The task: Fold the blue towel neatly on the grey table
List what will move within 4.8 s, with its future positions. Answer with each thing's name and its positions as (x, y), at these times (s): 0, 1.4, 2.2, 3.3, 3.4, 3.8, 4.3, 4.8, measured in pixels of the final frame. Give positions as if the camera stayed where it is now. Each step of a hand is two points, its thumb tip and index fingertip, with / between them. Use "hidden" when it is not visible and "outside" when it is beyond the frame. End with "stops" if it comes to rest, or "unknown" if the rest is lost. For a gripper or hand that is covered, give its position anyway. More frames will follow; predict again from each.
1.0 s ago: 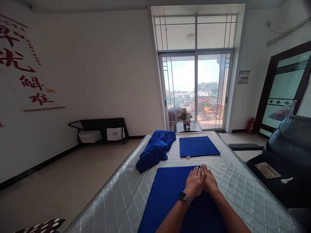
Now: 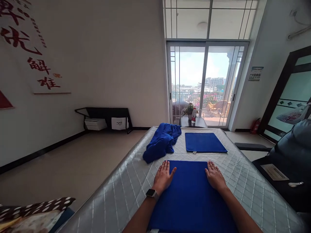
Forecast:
left hand: (176, 169)/(169, 162) (189, 178)/(184, 167) (176, 175)/(169, 167) (175, 176)/(169, 165) (181, 179)/(176, 167) (215, 192)/(209, 178) (173, 190)/(167, 177) (172, 190)/(167, 177)
right hand: (206, 171)/(208, 163) (209, 179)/(210, 170) (209, 179)/(210, 170) (211, 189)/(212, 178) (211, 189)/(212, 178) (212, 191)/(211, 179) (211, 190)/(212, 178) (213, 199)/(213, 185)

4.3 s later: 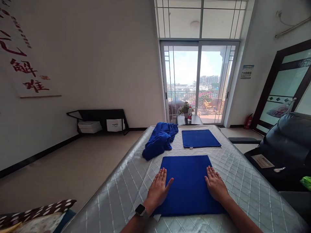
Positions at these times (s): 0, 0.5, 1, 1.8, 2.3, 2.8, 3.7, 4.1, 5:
left hand: (172, 180)/(166, 170) (172, 181)/(166, 170) (186, 182)/(179, 170) (175, 198)/(170, 182) (172, 201)/(167, 183) (172, 204)/(166, 184) (205, 185)/(200, 172) (189, 177)/(184, 167) (170, 175)/(164, 166)
right hand: (206, 178)/(207, 168) (207, 185)/(208, 174) (208, 191)/(210, 180) (209, 191)/(210, 180) (208, 191)/(209, 180) (207, 189)/(208, 178) (205, 176)/(205, 167) (205, 175)/(206, 166) (204, 170)/(205, 163)

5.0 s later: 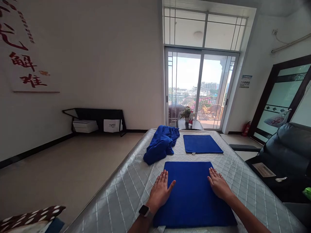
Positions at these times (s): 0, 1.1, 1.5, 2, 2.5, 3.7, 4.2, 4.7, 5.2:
left hand: (175, 182)/(168, 172) (176, 178)/(169, 172) (205, 174)/(201, 168) (196, 169)/(190, 162) (179, 168)/(172, 162) unknown
right hand: (208, 178)/(209, 170) (206, 169)/(208, 163) (207, 169)/(208, 163) (206, 169)/(208, 163) (206, 169)/(207, 163) (207, 170)/(209, 163) (210, 171)/(209, 163) (207, 170)/(209, 163) (206, 169)/(208, 163)

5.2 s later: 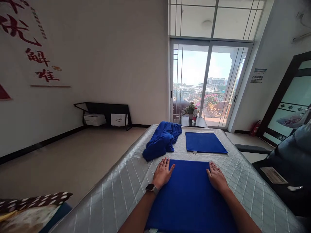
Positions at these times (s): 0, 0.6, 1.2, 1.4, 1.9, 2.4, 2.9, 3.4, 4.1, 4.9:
left hand: (174, 165)/(169, 159) (173, 165)/(168, 159) (172, 165)/(168, 160) (172, 166)/(168, 160) (173, 167)/(168, 160) (206, 173)/(204, 165) (184, 168)/(179, 161) (176, 167)/(170, 160) (177, 166)/(169, 160) (193, 171)/(187, 162)

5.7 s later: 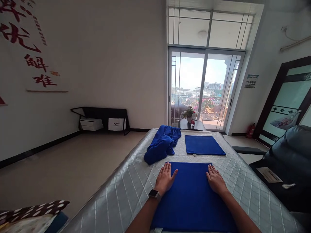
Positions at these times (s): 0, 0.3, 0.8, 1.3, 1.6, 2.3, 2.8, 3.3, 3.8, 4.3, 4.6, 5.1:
left hand: (177, 171)/(171, 164) (177, 171)/(170, 164) (177, 171)/(170, 164) (207, 188)/(203, 175) (205, 185)/(200, 174) (179, 181)/(172, 171) (176, 181)/(171, 172) (211, 199)/(208, 184) (185, 196)/(180, 182) (171, 201)/(168, 184) (171, 202)/(169, 185) (221, 228)/(218, 201)
right hand: (207, 174)/(208, 167) (208, 176)/(209, 168) (209, 182)/(209, 173) (209, 183)/(209, 174) (209, 183)/(210, 174) (209, 183)/(210, 174) (210, 194)/(212, 183) (212, 194)/(212, 183) (212, 194)/(213, 182) (212, 198)/(213, 186) (215, 213)/(216, 198) (214, 217)/(214, 201)

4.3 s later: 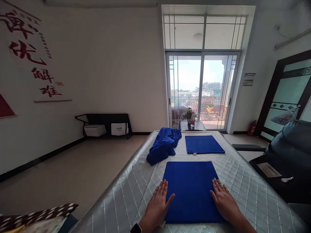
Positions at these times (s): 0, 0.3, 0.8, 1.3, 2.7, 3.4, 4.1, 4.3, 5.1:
left hand: (173, 196)/(170, 181) (173, 197)/(171, 182) (219, 217)/(216, 194) (175, 211)/(168, 195) (192, 203)/(190, 184) (207, 193)/(202, 177) (175, 185)/(168, 175) (174, 185)/(168, 175) (208, 183)/(205, 171)
right hand: (211, 193)/(212, 182) (214, 205)/(215, 192) (214, 209)/(214, 195) (215, 209)/(215, 194) (210, 191)/(210, 180) (210, 185)/(210, 175) (211, 185)/(211, 176) (210, 179)/(209, 171) (208, 171)/(208, 164)

